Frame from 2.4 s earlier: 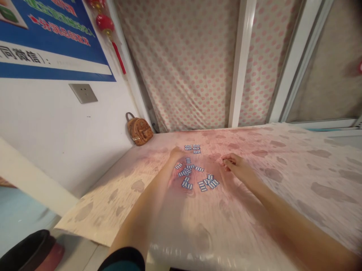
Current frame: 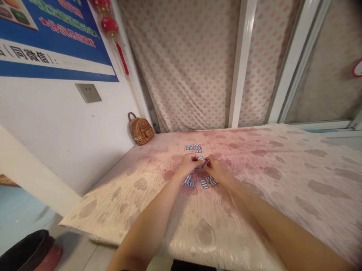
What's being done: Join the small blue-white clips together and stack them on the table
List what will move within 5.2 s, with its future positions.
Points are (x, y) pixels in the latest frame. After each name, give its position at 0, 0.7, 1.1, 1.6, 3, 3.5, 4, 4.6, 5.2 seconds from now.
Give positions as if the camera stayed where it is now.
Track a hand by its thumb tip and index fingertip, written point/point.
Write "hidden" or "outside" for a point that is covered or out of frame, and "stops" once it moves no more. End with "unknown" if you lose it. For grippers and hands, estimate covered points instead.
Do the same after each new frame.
blue-white striped clip: (204, 164) (210, 150) (209, 152) (208, 154) (208, 154) (209, 156) (210, 154) (208, 155) (207, 155)
blue-white striped clip: (200, 158) (195, 150) (202, 153) (204, 154) (205, 154) (205, 155) hidden hidden hidden
blue-white striped clip: (179, 167) (179, 167) (179, 167) (179, 167) (179, 167) (179, 167) (181, 166) (196, 157) (202, 157)
left hand: (206, 161)/(201, 163) (202, 150)/(200, 155) (207, 153)/(206, 155) (205, 151)/(207, 156) (208, 153)/(208, 157) (210, 153)/(211, 156) (183, 173)/(181, 171) (197, 163)/(193, 162) (202, 159)/(201, 159)
right hand: (206, 166)/(205, 163) (211, 150)/(213, 154) (213, 153)/(215, 157) (213, 156)/(214, 159) (210, 158)/(208, 153) (212, 155)/(212, 158) (213, 154)/(215, 157) (212, 154)/(213, 158) (209, 156)/(210, 160)

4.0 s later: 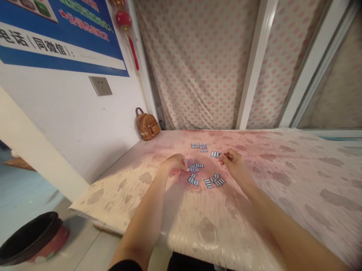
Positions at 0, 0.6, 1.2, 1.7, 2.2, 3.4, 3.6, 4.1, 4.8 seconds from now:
blue-white striped clip: (186, 163) (202, 156) (209, 157) (209, 156) (210, 156) (188, 162) (185, 162) (187, 161) hidden
left hand: (187, 171)/(185, 168) (203, 162)/(198, 161) (208, 158)/(207, 159) (209, 158)/(209, 160) (212, 157)/(210, 161) (197, 155)/(196, 159) (181, 162)/(178, 162) (183, 164)/(183, 163) (198, 166)/(196, 165)

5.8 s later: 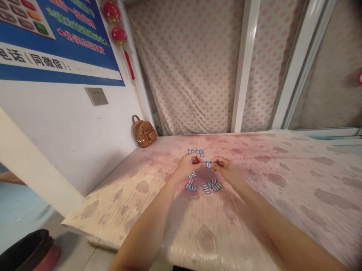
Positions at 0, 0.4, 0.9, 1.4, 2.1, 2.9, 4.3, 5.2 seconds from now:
blue-white striped clip: (209, 164) (208, 163) (210, 160) (200, 159) (193, 154) stops
blue-white striped clip: (206, 164) (206, 163) (208, 160) (200, 159) (193, 154) stops
blue-white striped clip: hidden hidden hidden hidden (184, 167) (184, 167) (207, 163) (214, 156)
left hand: (208, 165)/(201, 164) (209, 164)/(203, 160) (208, 163)/(203, 160) (197, 159)/(194, 161) (192, 156)/(188, 154) (180, 168)/(178, 168) (205, 171)/(201, 169) (209, 173)/(205, 174)
right hand: (211, 164)/(211, 167) (210, 162)/(211, 167) (210, 162)/(211, 166) (211, 163)/(211, 164) (217, 160)/(215, 162) (217, 161)/(215, 162) (213, 164)/(213, 167) (221, 159)/(221, 163)

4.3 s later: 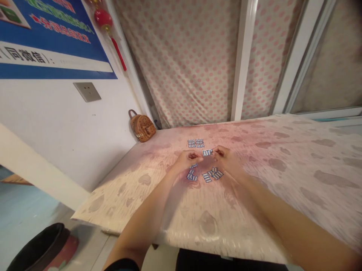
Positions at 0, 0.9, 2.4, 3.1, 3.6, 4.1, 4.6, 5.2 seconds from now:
blue-white striped clip: (208, 153) (214, 146) stops
blue-white striped clip: (192, 178) (192, 178) (192, 178) (192, 178) (192, 178) (192, 178) (192, 178) (196, 171)
left hand: (206, 161)/(202, 159) (209, 163)/(206, 164) (196, 155)/(197, 153) (196, 166)/(192, 162) (194, 156)/(191, 160) (188, 161)/(185, 160) (198, 174)/(192, 172) (197, 165)/(195, 166)
right hand: (213, 153)/(213, 156) (221, 148)/(221, 152) stops

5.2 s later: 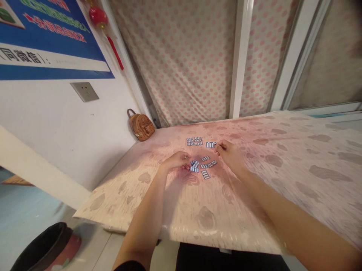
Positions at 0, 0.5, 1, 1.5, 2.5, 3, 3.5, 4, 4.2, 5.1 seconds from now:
blue-white striped clip: (210, 145) (209, 147) (207, 148) (205, 149) (204, 150) (204, 150) (204, 149) (205, 150) (204, 150) (194, 147)
blue-white striped clip: (195, 169) (185, 161) (199, 151) (201, 151) (202, 150) (204, 150) (204, 149) (205, 150) (204, 150) (194, 147)
left hand: (196, 162)/(193, 163) (183, 162)/(182, 160) (196, 151)/(193, 153) (199, 151)/(195, 152) (203, 149)/(200, 152) (203, 149)/(201, 151) (203, 149)/(202, 152) (203, 150)/(203, 153) (203, 150)/(202, 153) (191, 149)/(194, 150)
right hand: (217, 146)/(217, 150) (216, 147)/(215, 150) (211, 148)/(212, 151) (209, 150)/(210, 153) (207, 151)/(208, 155) (208, 147)/(209, 153) (208, 146)/(209, 152) (208, 147)/(209, 154) (208, 147)/(209, 154) (209, 159)/(205, 158)

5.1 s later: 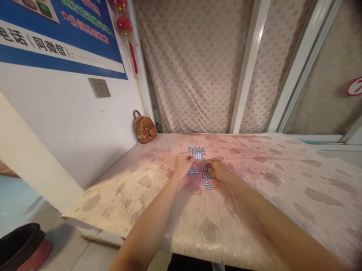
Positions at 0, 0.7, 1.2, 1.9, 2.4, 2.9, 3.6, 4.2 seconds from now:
blue-white striped clip: (198, 157) (204, 160) (207, 163) (209, 162) (207, 162) (198, 157) (198, 158) (200, 159)
blue-white striped clip: (198, 157) (204, 160) (207, 163) (209, 162) (207, 162) (198, 157) (198, 158) (200, 159)
left hand: (194, 158)/(197, 159) (201, 160)/(203, 162) (205, 163)/(206, 164) (207, 163)/(206, 165) (204, 160)/(203, 162) (193, 156)/(196, 158) (194, 158)/(198, 160) (196, 158)/(199, 160)
right hand: (211, 170)/(207, 168) (213, 162)/(211, 164) (213, 164)/(216, 168) (211, 166)/(210, 160) (211, 166)/(207, 159) (209, 177)/(205, 176) (208, 173)/(208, 177) (213, 161)/(212, 160)

